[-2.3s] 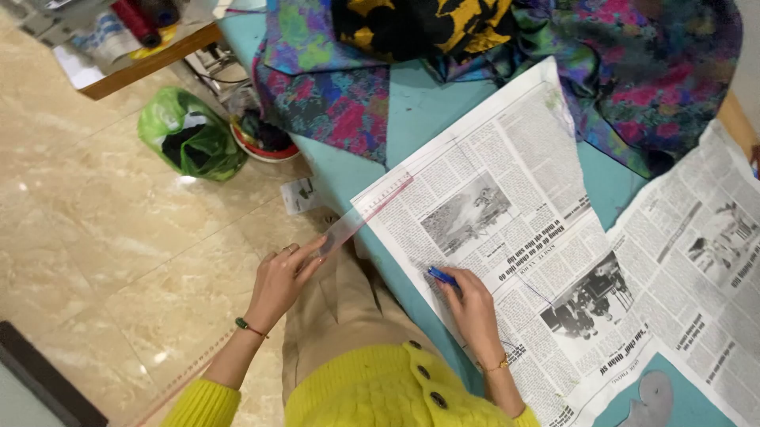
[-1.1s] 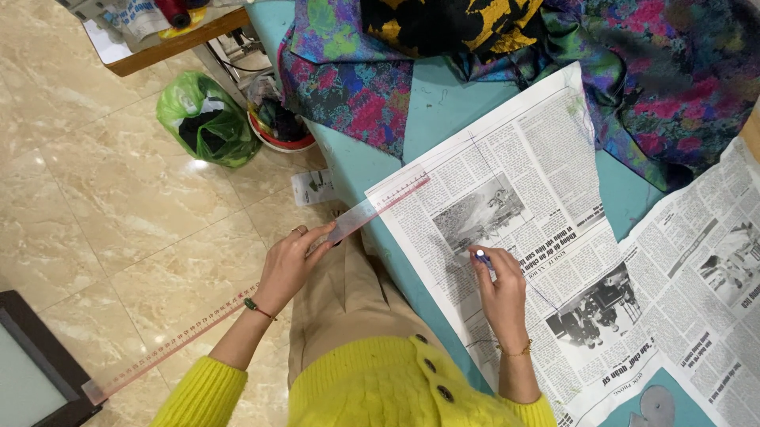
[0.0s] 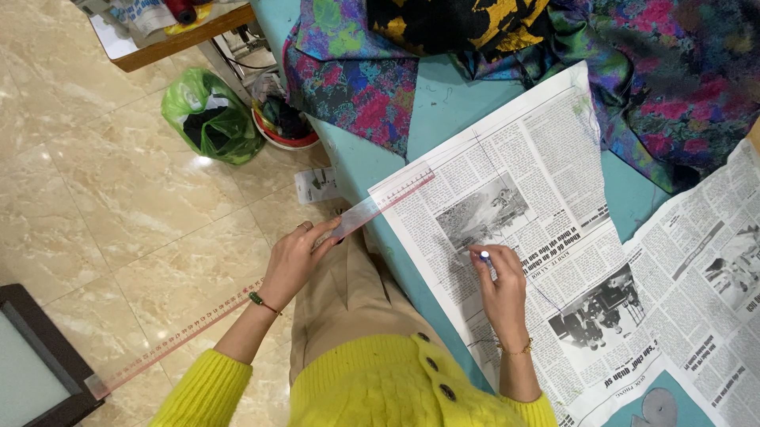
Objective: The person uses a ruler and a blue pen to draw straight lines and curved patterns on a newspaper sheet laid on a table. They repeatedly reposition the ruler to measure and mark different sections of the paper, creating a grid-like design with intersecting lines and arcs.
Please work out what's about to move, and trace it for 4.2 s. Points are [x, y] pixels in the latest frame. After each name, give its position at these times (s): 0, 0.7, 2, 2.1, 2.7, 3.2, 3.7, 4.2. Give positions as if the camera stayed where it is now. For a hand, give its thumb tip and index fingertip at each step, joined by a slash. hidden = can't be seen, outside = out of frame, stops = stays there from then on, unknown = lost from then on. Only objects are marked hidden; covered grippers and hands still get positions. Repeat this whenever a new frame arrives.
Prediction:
long clear ruler with red markings: [266, 278] [260, 281] [284, 283] [305, 302] [336, 327] stops
blue pen: [487, 259] [469, 180] [478, 277] [489, 285] [503, 282] [502, 281] [500, 281] [513, 269]
left hand: [334, 240]/[340, 224] [336, 241]/[340, 227] [337, 248]/[342, 231] [353, 280]/[361, 261] [375, 313]/[386, 288] stops
right hand: [475, 257]/[470, 250] [463, 181]/[460, 172] [467, 281]/[462, 271] [478, 290]/[472, 280] [493, 290]/[488, 277] [493, 290]/[487, 273] [492, 291]/[487, 273] [518, 266]/[506, 258]

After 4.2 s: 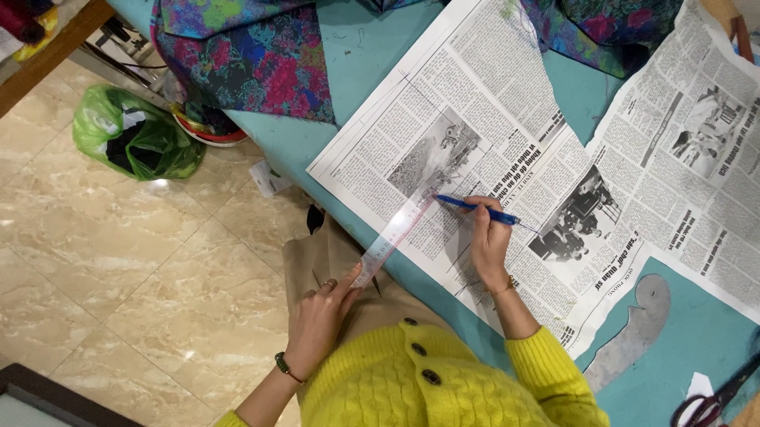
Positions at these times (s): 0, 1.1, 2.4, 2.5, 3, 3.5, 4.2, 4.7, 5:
long clear ruler with red markings: [321, 325] [289, 178] [366, 140] stops
blue pen: [477, 209] [503, 237] [481, 246] [482, 245] [480, 245] [482, 243] [432, 161] [389, 115] [392, 115]
left hand: [358, 294]/[358, 264] [299, 150]/[307, 146] [345, 160]/[354, 119] [346, 164]/[353, 119] [345, 148]/[350, 107] [345, 143]/[352, 116] [365, 191]/[373, 158] [361, 200]/[372, 157] [360, 204]/[372, 160]
right hand: [481, 205]/[468, 199] [496, 223]/[492, 214] [450, 230]/[471, 212] [449, 229]/[472, 211] [449, 227]/[466, 212] [451, 225]/[468, 211] [431, 154]/[422, 152] [382, 105]/[379, 107] [386, 108]/[383, 110]

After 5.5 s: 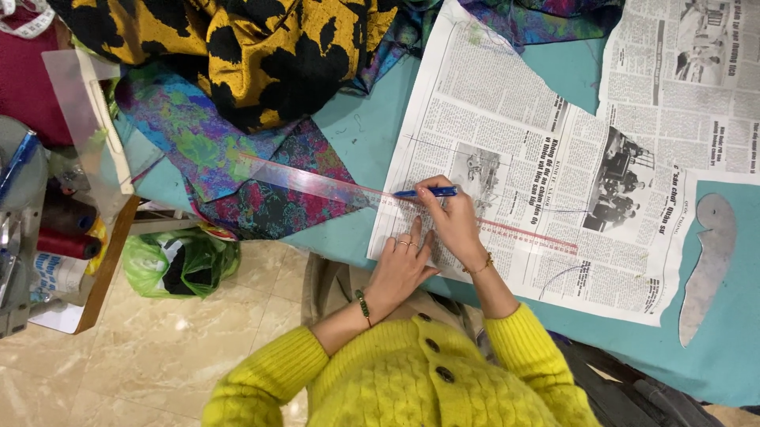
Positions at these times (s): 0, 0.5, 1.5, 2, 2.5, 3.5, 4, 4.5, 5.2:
long clear ruler with red markings: [410, 208] [409, 206] [404, 209] [408, 210] [423, 222] [489, 177] [452, 154] [382, 97] [374, 80]
blue pen: [425, 192] [426, 195] [524, 222] [449, 219] [467, 222] [540, 197] [506, 185] [446, 114] [449, 85]
yellow and black floral fabric: [247, 40] [247, 40] [247, 40] [247, 40] [247, 40] outside outside outside [247, 2]
left hand: [439, 270]/[431, 232] [442, 275]/[433, 232] [442, 274]/[435, 227] [431, 253]/[429, 231] [299, 51]/[267, 28] outside outside [114, 1]/outside [121, 12]/outside
right hand: [418, 190]/[415, 190] [415, 192]/[414, 192] [512, 217]/[510, 219] [447, 216]/[437, 197] [435, 234]/[437, 224] [518, 183]/[518, 186] [472, 192]/[479, 153] [411, 125]/[409, 88] [408, 106]/[405, 71]

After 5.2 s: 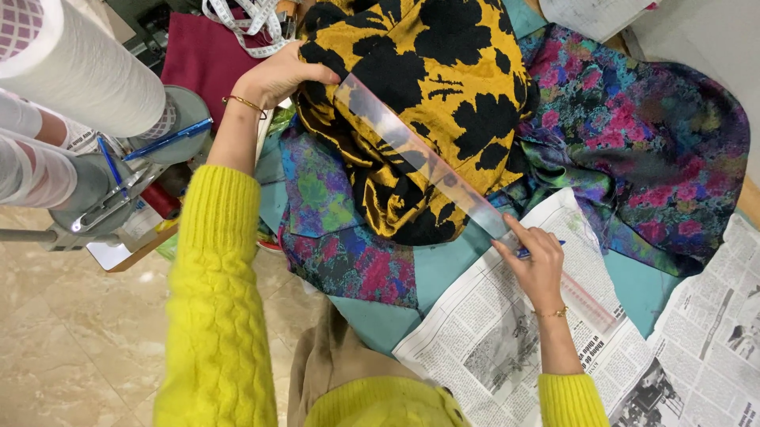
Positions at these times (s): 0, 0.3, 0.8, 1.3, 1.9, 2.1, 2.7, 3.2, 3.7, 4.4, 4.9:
long clear ruler with red markings: [477, 209] [481, 209] [473, 211] [477, 209] [455, 198] [460, 199] [459, 202] [456, 201] [459, 201] [459, 209] [465, 205]
blue pen: [538, 248] [535, 241] [525, 243] [527, 248] [512, 237] [514, 235] [515, 232] [513, 231] [513, 231] [516, 246] [520, 237]
left hand: [338, 82]/[347, 58] [342, 85]/[349, 55] [339, 74]/[303, 36] [330, 45]/[337, 23] [323, 45]/[330, 28] [323, 46]/[331, 30] [322, 44]/[325, 31] [319, 45]/[327, 27] [319, 44]/[326, 29] [314, 40]/[304, 36] [313, 42]/[306, 35]
right hand: [494, 243]/[507, 217] [491, 236]/[501, 207] [482, 239]/[492, 209] [491, 242]/[496, 213] [474, 233]/[477, 201] [474, 232]/[475, 201] [472, 231]/[476, 197] [470, 230]/[475, 197] [469, 230]/[474, 197] [471, 241]/[479, 206] [474, 235]/[481, 199]

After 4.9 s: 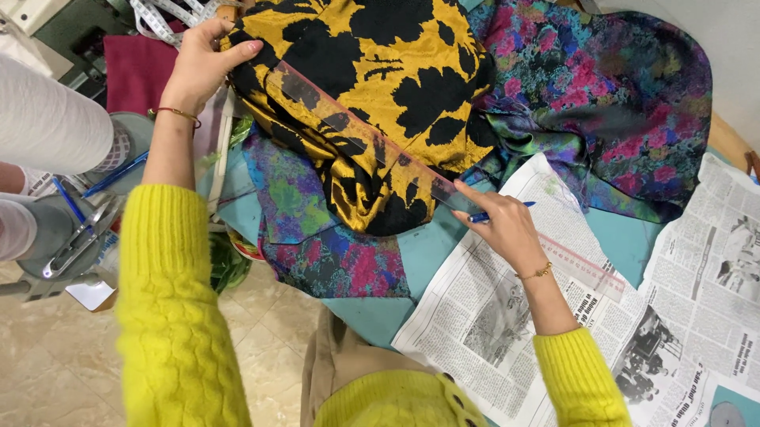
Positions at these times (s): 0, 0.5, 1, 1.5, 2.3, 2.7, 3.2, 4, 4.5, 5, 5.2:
long clear ruler with red markings: [442, 187] [435, 185] [454, 218] [446, 347] [302, 365] [335, 391] outside stops
blue pen: [500, 211] [494, 210] [513, 271] [508, 388] outside outside [536, 414] [509, 383] [468, 321] [465, 320] [460, 317]
yellow and black floral fabric: [366, 97] [367, 97] [406, 192] stops
left hand: [259, 45]/[250, 39] [259, 44]/[251, 39] [221, 79]/[202, 68] [427, 348]/[439, 335] [270, 335]/[306, 346] [353, 378]/[354, 338] [354, 418]/[358, 391] [353, 420]/[358, 392] [357, 425]/[361, 404] stops
right hand: [456, 216]/[456, 179] [450, 215]/[451, 177] [480, 266]/[492, 233] [462, 381]/[474, 348] [540, 408]/[540, 387] [535, 406]/[524, 381] outside/[521, 376] [524, 388]/[497, 370] [457, 320]/[455, 316] [455, 316]/[453, 312] [452, 316]/[449, 314]

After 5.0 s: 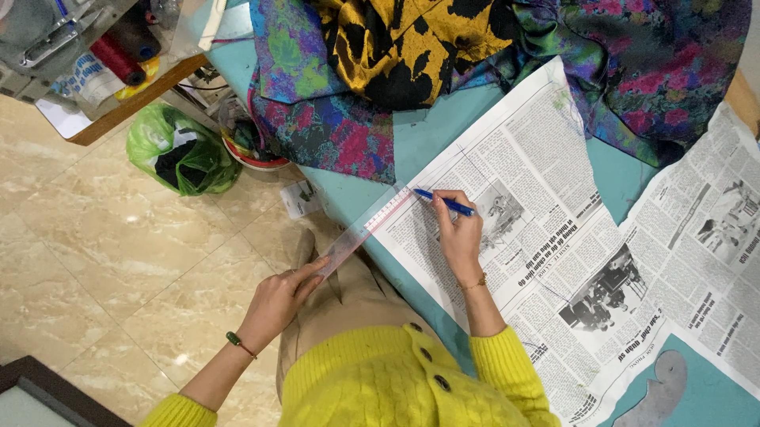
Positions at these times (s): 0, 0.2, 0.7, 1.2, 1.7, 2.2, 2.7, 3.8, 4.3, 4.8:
long clear ruler with red markings: [285, 304] [284, 302] [285, 302] [243, 88] [441, 228] [450, 238] stops
blue pen: [444, 202] [440, 199] [474, 213] [546, 283] [525, 313] [537, 315] stops
left hand: [316, 282]/[324, 267] [318, 283]/[325, 267] [319, 283]/[329, 263] [219, 30]/[218, 68] [422, 200]/[421, 205] [422, 234]/[427, 207] stops
right hand: [435, 195]/[435, 193] [432, 197]/[430, 196] [465, 208]/[460, 203] [536, 290]/[525, 279] [495, 309]/[510, 313] [499, 311]/[519, 310] [505, 310]/[521, 311] stops

